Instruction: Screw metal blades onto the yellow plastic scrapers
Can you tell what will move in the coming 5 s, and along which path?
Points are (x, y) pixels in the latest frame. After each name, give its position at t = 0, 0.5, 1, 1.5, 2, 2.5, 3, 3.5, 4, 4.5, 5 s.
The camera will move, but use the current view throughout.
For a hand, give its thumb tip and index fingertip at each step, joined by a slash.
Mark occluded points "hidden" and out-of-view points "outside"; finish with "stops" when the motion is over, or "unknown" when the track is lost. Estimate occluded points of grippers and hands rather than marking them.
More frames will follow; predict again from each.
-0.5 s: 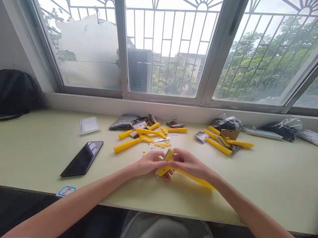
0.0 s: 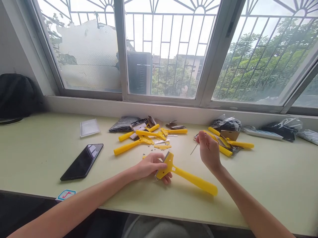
yellow plastic scraper with blade: (185, 175) (185, 175) (185, 171) (183, 169) (183, 168) (184, 168) (184, 168) (178, 174) (178, 174) (180, 165) (179, 164)
small screwdriver: (197, 144) (179, 147) (187, 141) (185, 157) (185, 157) (185, 156) (184, 149) (172, 155) (171, 155) (174, 150) (185, 144)
left hand: (170, 165)/(169, 166) (170, 164)/(168, 166) (168, 164)/(169, 166) (161, 173)/(174, 175) (161, 172)/(175, 172) (161, 172)/(176, 172) (161, 171)/(176, 174) (164, 171)/(175, 174) (162, 170)/(175, 175) (169, 171)/(175, 165) (167, 159)/(166, 156)
right hand: (201, 132)/(198, 143) (180, 142)/(179, 150) (198, 132)/(191, 139) (192, 139)/(188, 151) (191, 140)/(188, 151) (191, 139)/(188, 151) (192, 137)/(187, 147) (173, 153)/(171, 156) (172, 153)/(171, 155) (175, 146)/(174, 152) (186, 141)/(184, 145)

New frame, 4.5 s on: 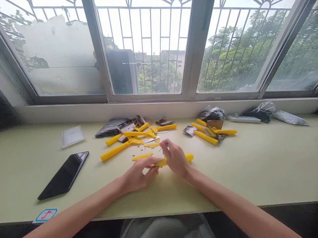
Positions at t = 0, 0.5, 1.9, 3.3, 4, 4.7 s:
small screwdriver: (162, 148) (172, 140) (165, 147) (166, 150) (167, 152) hidden
left hand: (158, 169)/(163, 163) (155, 158)/(155, 154) (156, 159)/(157, 155) (156, 155)/(157, 155) (156, 157)/(157, 155) (156, 159)/(157, 156)
right hand: (162, 144)/(162, 149) (172, 137)/(172, 141) (166, 143)/(165, 148) (169, 150)/(166, 152) (158, 153)/(154, 151) (158, 154)/(154, 159)

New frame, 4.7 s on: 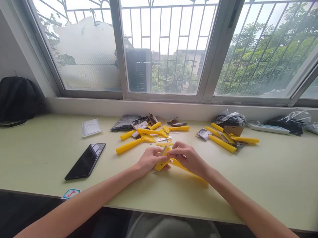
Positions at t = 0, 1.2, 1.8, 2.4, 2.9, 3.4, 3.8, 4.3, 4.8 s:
yellow plastic scraper with blade: (178, 165) (178, 165) (178, 166) (181, 168) (177, 161) (181, 159) (175, 158) stops
small screwdriver: hidden (179, 157) (179, 153) (180, 153) (182, 151) (181, 151) (180, 150) (174, 135) (170, 143)
right hand: (172, 153)/(168, 158) (173, 161)/(175, 162) (171, 157)/(173, 157) (171, 156)/(174, 158) (170, 153)/(175, 151) (169, 156)/(172, 158) (167, 151)/(170, 149) (184, 120)/(179, 132) (172, 135)/(171, 141)

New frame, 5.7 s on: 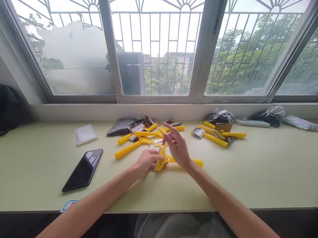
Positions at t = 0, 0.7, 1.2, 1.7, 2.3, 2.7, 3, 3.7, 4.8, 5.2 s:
right hand: (165, 135)/(162, 126) (168, 135)/(162, 134) (168, 135)/(164, 135) (167, 136)/(167, 139) (165, 138)/(168, 136) (165, 138)/(169, 135) (165, 138)/(167, 140) (167, 137)/(162, 136) (163, 140)/(166, 141) (163, 138)/(169, 141)

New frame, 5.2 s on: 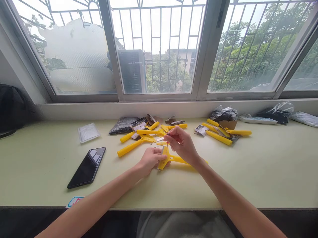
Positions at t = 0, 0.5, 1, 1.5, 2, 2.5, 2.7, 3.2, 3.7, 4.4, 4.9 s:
yellow plastic scraper with blade: (178, 159) (177, 155) (184, 162) (183, 162) (181, 160) (180, 160) (180, 160) (180, 160) (181, 160) (184, 161) (183, 161)
small screwdriver: (167, 140) (176, 131) (176, 134) (175, 134) (177, 139) (174, 144) (173, 143) (173, 144) (176, 141) (175, 134) (168, 137)
left hand: (171, 157)/(168, 157) (171, 153)/(167, 150) (171, 167)/(179, 165) (168, 164)/(173, 159) (160, 160)/(168, 150) (160, 161)/(167, 152) (159, 161)/(165, 155) (159, 160)/(165, 156) (159, 161)/(167, 159) (166, 162)/(170, 164) (168, 164)/(169, 166)
right hand: (166, 136)/(172, 139) (186, 123)/(186, 127) (179, 127)/(179, 128) (177, 128)/(177, 129) (184, 126)/(184, 129) (177, 131)/(178, 134) (177, 132)/(178, 134) (175, 133)/(176, 136) (180, 129)/(180, 132) (178, 128)/(177, 128) (171, 131)/(170, 131)

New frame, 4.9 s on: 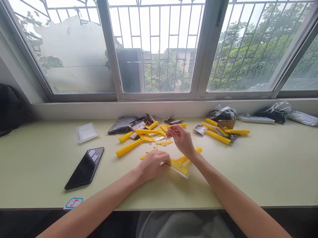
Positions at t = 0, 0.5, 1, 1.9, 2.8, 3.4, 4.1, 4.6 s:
yellow plastic scraper with blade: (182, 161) (182, 161) (182, 162) (176, 147) stops
small screwdriver: (167, 136) (173, 134) (171, 135) (174, 138) (172, 138) (176, 147) (174, 153) (176, 148)
left hand: (167, 163)/(168, 166) (169, 164)/(169, 167) (168, 164)/(168, 168) (166, 151)/(161, 154) (165, 156)/(162, 154) (166, 156)/(160, 154) (168, 157)/(162, 155) (167, 157)/(164, 155)
right hand: (170, 130)/(169, 131) (176, 127)/(176, 129) (173, 130)/(173, 130) (180, 130)/(180, 130) (177, 132)/(177, 132) (168, 148)/(165, 146) (164, 153)/(164, 158) (167, 146)/(166, 148)

